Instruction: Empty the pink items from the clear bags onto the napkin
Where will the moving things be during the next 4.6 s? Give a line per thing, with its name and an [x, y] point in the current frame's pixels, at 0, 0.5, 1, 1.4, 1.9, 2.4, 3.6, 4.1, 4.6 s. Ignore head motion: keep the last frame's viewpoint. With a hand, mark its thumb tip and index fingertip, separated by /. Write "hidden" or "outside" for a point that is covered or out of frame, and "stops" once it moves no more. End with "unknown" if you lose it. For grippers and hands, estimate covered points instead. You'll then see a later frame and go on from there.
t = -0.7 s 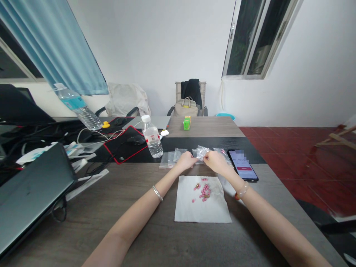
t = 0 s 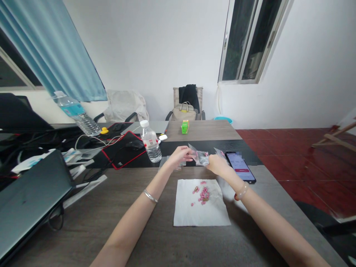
bunch of small pink items: hidden hidden hidden hidden hidden hidden [207, 159] [201, 166] [197, 168]
left hand: [193, 152]/[192, 153] [193, 151]/[192, 155] [202, 150]/[195, 162] [199, 150]/[198, 157] [198, 154]/[198, 160] [197, 159]/[197, 147] [195, 154]/[200, 153] unknown
right hand: [208, 164]/[209, 162] [196, 158]/[197, 162] [195, 159]/[197, 163] [197, 153]/[199, 156] [201, 153]/[202, 157] [200, 152]/[201, 157] [204, 145]/[205, 144] [198, 152]/[195, 147] [203, 148]/[199, 143]

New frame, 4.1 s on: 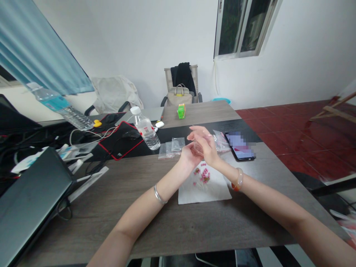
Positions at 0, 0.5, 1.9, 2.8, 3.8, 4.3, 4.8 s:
small clear plastic bag: [199, 145] [199, 142] [216, 127] [213, 130] [198, 141] [191, 139] [192, 149]
bunch of small pink items: [199, 149] [196, 152] hidden [193, 173] stops
right hand: [195, 135]/[191, 130] [200, 130]/[195, 125] [223, 116]/[214, 114] [220, 119]/[213, 118] [193, 138]/[193, 132] [197, 135]/[199, 132] [199, 140]/[203, 140]

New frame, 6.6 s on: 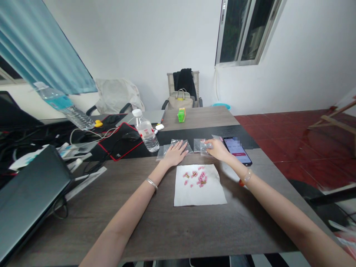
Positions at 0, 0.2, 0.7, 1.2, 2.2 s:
small clear plastic bag: [199, 145] [199, 145] [199, 144] [198, 144] [194, 140]
left hand: [187, 151]/[187, 143] [187, 153]/[187, 143] [177, 144]/[177, 141] [176, 159]/[179, 154] [182, 149]/[180, 148]

